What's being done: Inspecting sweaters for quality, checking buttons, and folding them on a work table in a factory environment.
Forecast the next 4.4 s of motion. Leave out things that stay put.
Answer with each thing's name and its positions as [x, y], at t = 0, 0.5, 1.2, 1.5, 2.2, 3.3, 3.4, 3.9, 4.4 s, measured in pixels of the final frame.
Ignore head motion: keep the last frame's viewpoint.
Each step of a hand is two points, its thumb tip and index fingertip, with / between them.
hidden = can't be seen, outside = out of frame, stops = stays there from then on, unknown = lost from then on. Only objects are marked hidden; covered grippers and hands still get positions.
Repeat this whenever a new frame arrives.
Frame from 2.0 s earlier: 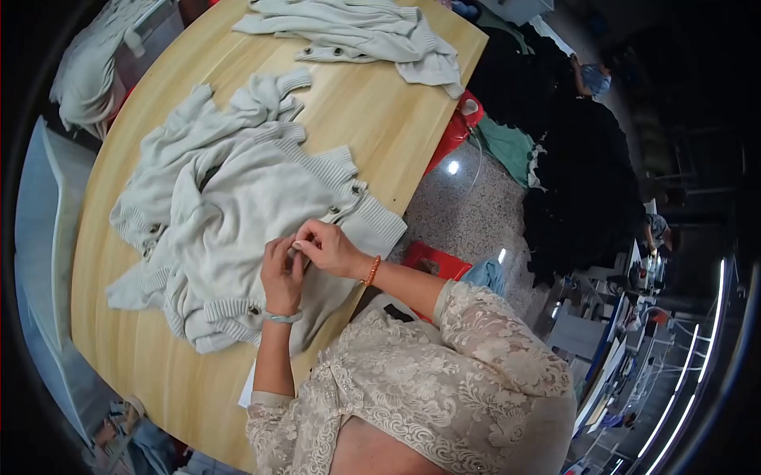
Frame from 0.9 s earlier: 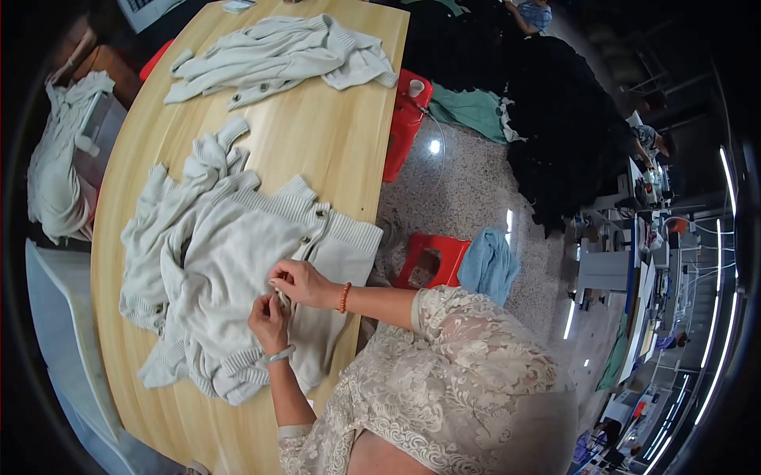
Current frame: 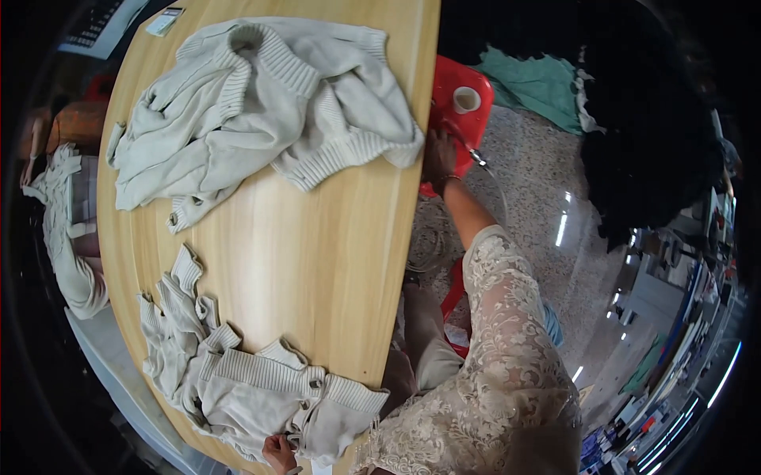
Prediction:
light grey buttoned cardigan: [268, 404] [273, 406] [260, 405] [258, 407] [258, 403] [275, 406] [270, 402] [267, 414] [265, 422]
small thread snips: hidden hidden [292, 455] [287, 453] [289, 445] [299, 283] stops
left hand: [279, 435]/[285, 440] [286, 438]/[290, 444] [288, 422]/[292, 421] [287, 424]/[291, 422] [290, 425]/[293, 422] [320, 448]/[306, 449] [322, 443]/[307, 443] [324, 452]/[320, 450] [319, 462]/[315, 460]
right hand: [423, 144]/[425, 131] [423, 173]/[424, 169] [314, 438]/[313, 427] [306, 436]/[307, 426] [307, 431]/[311, 423] [340, 378]/[329, 372] [340, 402]/[325, 399] [342, 398]/[327, 396] [323, 462]/[322, 457]

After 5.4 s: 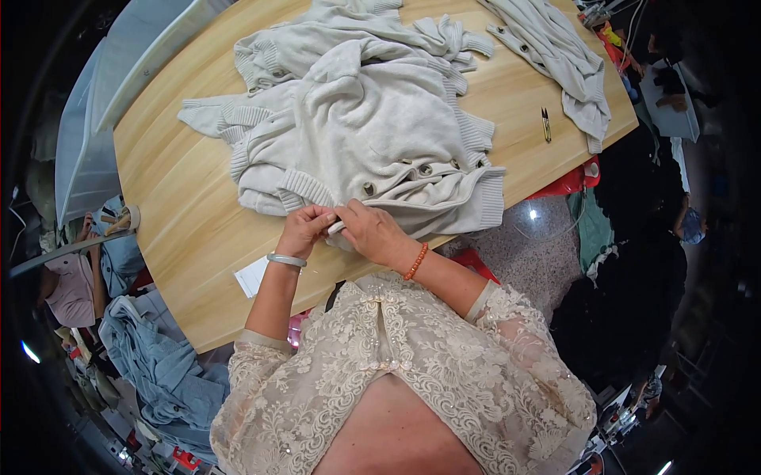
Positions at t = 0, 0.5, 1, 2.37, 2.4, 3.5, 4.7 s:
left hand: [332, 214]/[333, 214] [340, 228]/[344, 213] [331, 214]/[336, 209] [363, 204]/[362, 202] [362, 204]/[362, 202] [346, 214]/[356, 205] [351, 209]/[350, 198]
right hand: [348, 232]/[341, 211] [354, 228]/[351, 209] [358, 216]/[346, 206] [374, 219]/[376, 213] [373, 219]/[376, 212] [370, 215]/[363, 208] [405, 224]/[405, 223]

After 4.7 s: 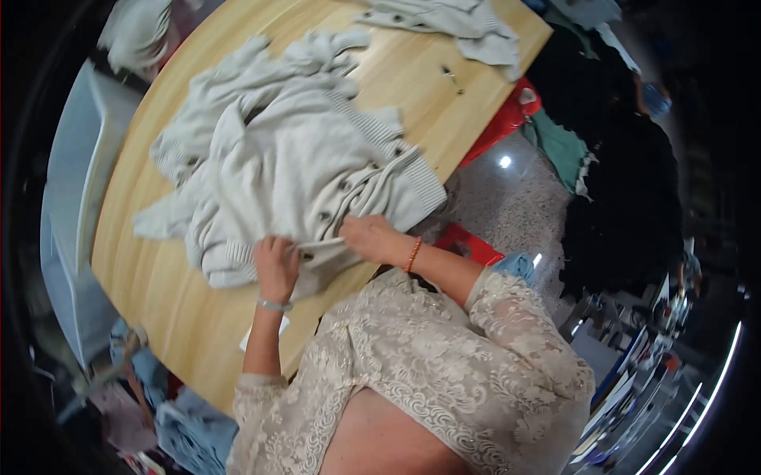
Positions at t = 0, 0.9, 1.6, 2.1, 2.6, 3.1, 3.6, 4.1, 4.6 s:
left hand: [297, 252]/[291, 244] [319, 233]/[320, 225] [310, 238]/[317, 233] [303, 238]/[298, 233] [340, 214]/[334, 207] [335, 207]/[335, 212] [331, 225]/[337, 217] [325, 232]/[330, 229] [310, 247]/[300, 246]
right hand: [349, 242]/[350, 240] [328, 236]/[331, 225] [335, 238]/[333, 236] [358, 229]/[360, 226] [363, 223]/[360, 217] [348, 224]/[346, 208] [354, 225]/[344, 214] [348, 235]/[347, 233] [352, 243]/[355, 233]

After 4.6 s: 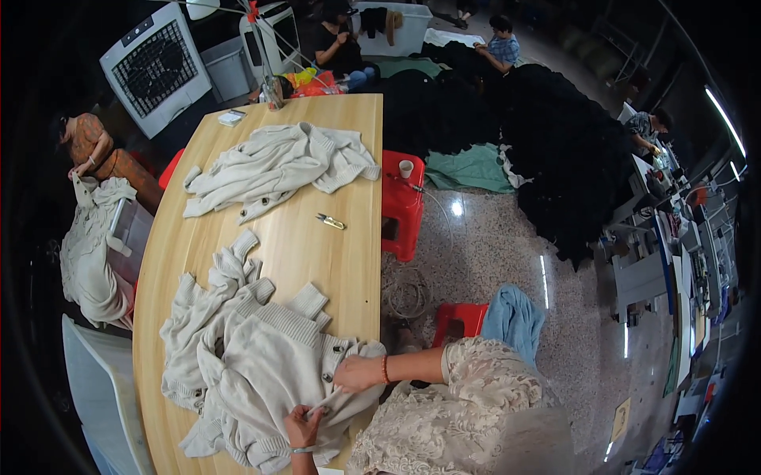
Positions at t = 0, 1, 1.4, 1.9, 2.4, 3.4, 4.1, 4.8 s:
left hand: [320, 411]/[313, 413] [327, 375]/[329, 376] [335, 390]/[334, 381] [333, 394]/[336, 389] [329, 385]/[323, 380] [342, 364]/[343, 364] [343, 377]/[342, 373] [340, 381]/[342, 376]
right hand: [346, 392]/[345, 383] [341, 380]/[333, 370] [348, 383]/[338, 377] [349, 389]/[345, 388] [367, 373]/[366, 367] [356, 373]/[346, 361] [363, 367]/[354, 366] [350, 382]/[357, 376]

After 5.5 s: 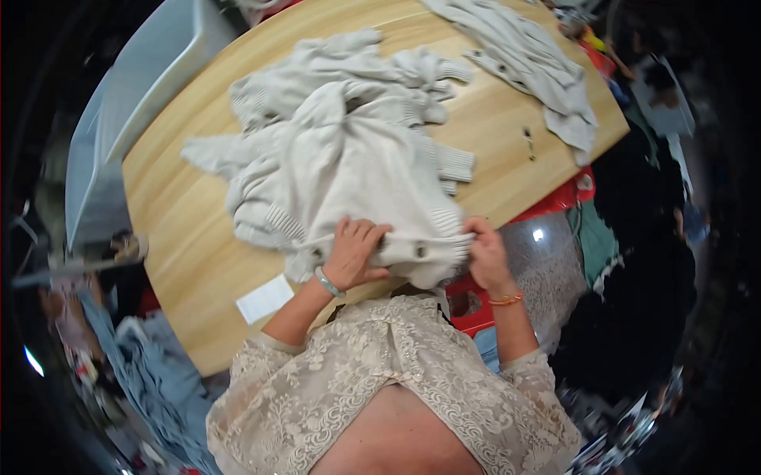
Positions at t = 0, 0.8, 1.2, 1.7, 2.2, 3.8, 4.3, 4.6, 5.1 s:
light grey buttoned cardigan: [369, 190] [490, 283] [391, 230] hidden hidden hidden hidden hidden hidden
light grey buttoned cardigan: [240, 160] [240, 160] [240, 160] [240, 160] [328, 196] [317, 219] [304, 206] [305, 219] [329, 223]
left hand: [386, 267]/[387, 232] [458, 338]/[471, 232] [375, 228]/[396, 214] [138, 113]/[149, 96] [247, 212]/[246, 193] [256, 211]/[252, 201] [216, 259]/[218, 251] [192, 264]/[196, 263] [255, 162]/[244, 157]
right hand: [466, 247]/[462, 232] [533, 295]/[524, 264] [445, 185]/[440, 162] [407, 180]/[406, 159] [406, 170]/[402, 156] [354, 202]/[339, 177] [278, 269]/[282, 258] [416, 256]/[424, 252] [388, 158]/[395, 157]

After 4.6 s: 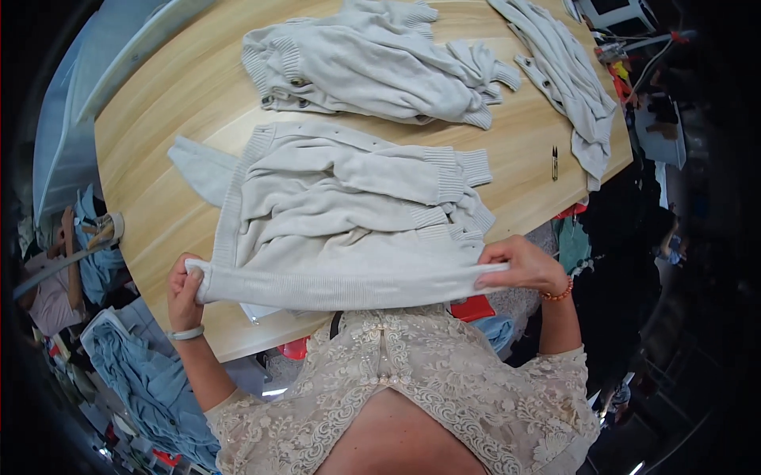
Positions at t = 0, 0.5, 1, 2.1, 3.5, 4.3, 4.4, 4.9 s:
light grey buttoned cardigan: [351, 220] [356, 208] [355, 215] [396, 206] [385, 211] [394, 205] stops
left hand: [200, 267]/[203, 264] [267, 127]/[252, 119] [255, 153]/[250, 145] [306, 252]/[295, 241] [329, 262]/[325, 248] [323, 268]/[323, 265] [332, 285]/[335, 266] [319, 271]/[322, 267]
right hand: [479, 281]/[481, 275] [432, 154]/[437, 153] [372, 153]/[374, 140] [488, 214]/[487, 209] [346, 288]/[343, 277] [336, 285]/[335, 266] [339, 281]/[338, 262] [344, 276]/[333, 269]

